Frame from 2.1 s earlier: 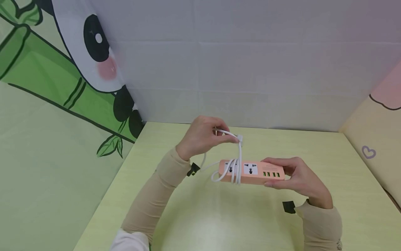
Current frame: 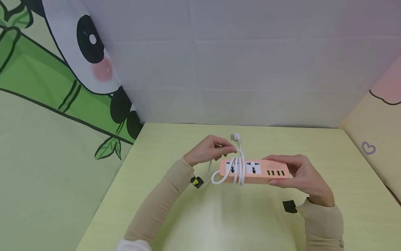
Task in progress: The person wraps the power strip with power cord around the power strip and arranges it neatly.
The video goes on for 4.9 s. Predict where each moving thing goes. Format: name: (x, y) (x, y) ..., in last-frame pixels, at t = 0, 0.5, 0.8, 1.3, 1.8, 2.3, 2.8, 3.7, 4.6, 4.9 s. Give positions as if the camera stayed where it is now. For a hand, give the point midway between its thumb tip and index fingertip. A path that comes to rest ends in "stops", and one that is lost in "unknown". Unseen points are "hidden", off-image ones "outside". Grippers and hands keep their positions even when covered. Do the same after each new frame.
pink power strip with white cord: (254, 171) (257, 169) (258, 168) (260, 165) (260, 163) (262, 159) (267, 157) (268, 152) (266, 148) (266, 145)
left hand: (229, 151) (229, 155) (231, 163) (228, 172) (233, 172) (227, 179) (225, 179) (225, 183) (229, 191) (227, 194)
right hand: (262, 170) (265, 169) (266, 167) (267, 164) (267, 163) (269, 160) (275, 158) (275, 154) (272, 151) (272, 150)

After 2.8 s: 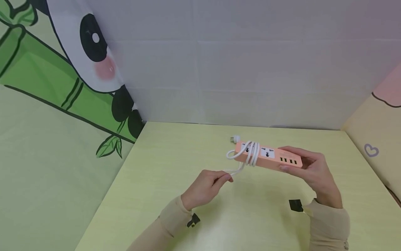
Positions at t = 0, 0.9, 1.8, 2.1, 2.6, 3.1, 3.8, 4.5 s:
pink power strip with white cord: (268, 157) (268, 152) (267, 147) (267, 145) (266, 144) (263, 144) (259, 153) (251, 166)
left hand: (225, 179) (226, 182) (229, 190) (228, 192) (221, 181) (226, 179) (232, 157) (232, 138)
right hand: (275, 158) (276, 154) (273, 150) (273, 150) (272, 149) (269, 149) (263, 155) (256, 166)

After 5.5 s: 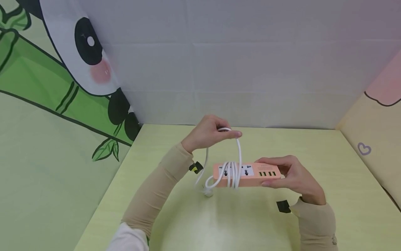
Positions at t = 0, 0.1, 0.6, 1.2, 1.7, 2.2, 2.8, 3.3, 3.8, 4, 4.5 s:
pink power strip with white cord: (247, 174) (247, 174) (251, 173) (250, 173) (252, 169) (255, 164) (254, 161) (257, 157) (259, 155) (260, 154) (271, 146)
left hand: (227, 138) (228, 139) (229, 148) (226, 157) (230, 160) unknown
right hand: (254, 172) (255, 172) (257, 171) (257, 170) (259, 167) (263, 163) (261, 160) (263, 157) (264, 155) (267, 154) (276, 149)

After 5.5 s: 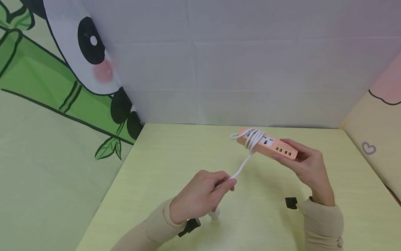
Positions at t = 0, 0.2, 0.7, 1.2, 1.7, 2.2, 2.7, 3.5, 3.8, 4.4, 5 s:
pink power strip with white cord: (267, 145) (267, 144) (272, 142) (271, 141) (268, 143) (259, 150) (254, 158) (249, 167) (249, 172) stops
left hand: (229, 188) (228, 188) (225, 194) (223, 200) (222, 190) (224, 159) (228, 142) (230, 125) (232, 122) (230, 129) (230, 140)
right hand: (272, 149) (273, 148) (277, 147) (278, 146) (273, 147) (263, 153) (258, 158) (255, 167) (255, 170) (257, 171) (260, 170)

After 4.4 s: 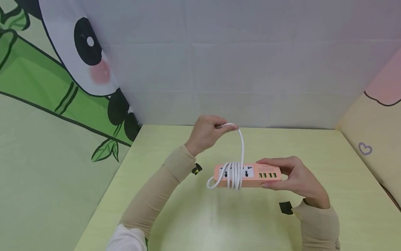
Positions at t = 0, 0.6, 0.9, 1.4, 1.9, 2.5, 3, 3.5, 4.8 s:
pink power strip with white cord: (247, 175) (250, 174) (250, 173) (250, 172) (253, 163) (257, 155) (256, 154) (255, 153) (250, 154)
left hand: (228, 131) (228, 142) (228, 149) (225, 158) (226, 174) (237, 183) (235, 189) (234, 190) (227, 176)
right hand: (255, 174) (258, 172) (258, 171) (258, 170) (262, 161) (264, 155) (264, 154) (263, 154) (255, 156)

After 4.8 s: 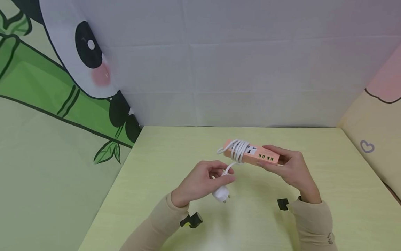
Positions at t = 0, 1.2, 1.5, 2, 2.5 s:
pink power strip with white cord: (251, 153) (242, 160) (234, 179) (234, 189) (238, 191)
left hand: (229, 176) (213, 155) (207, 169) (209, 174) (215, 175)
right hand: (256, 155) (246, 163) (237, 179) (236, 190) (240, 193)

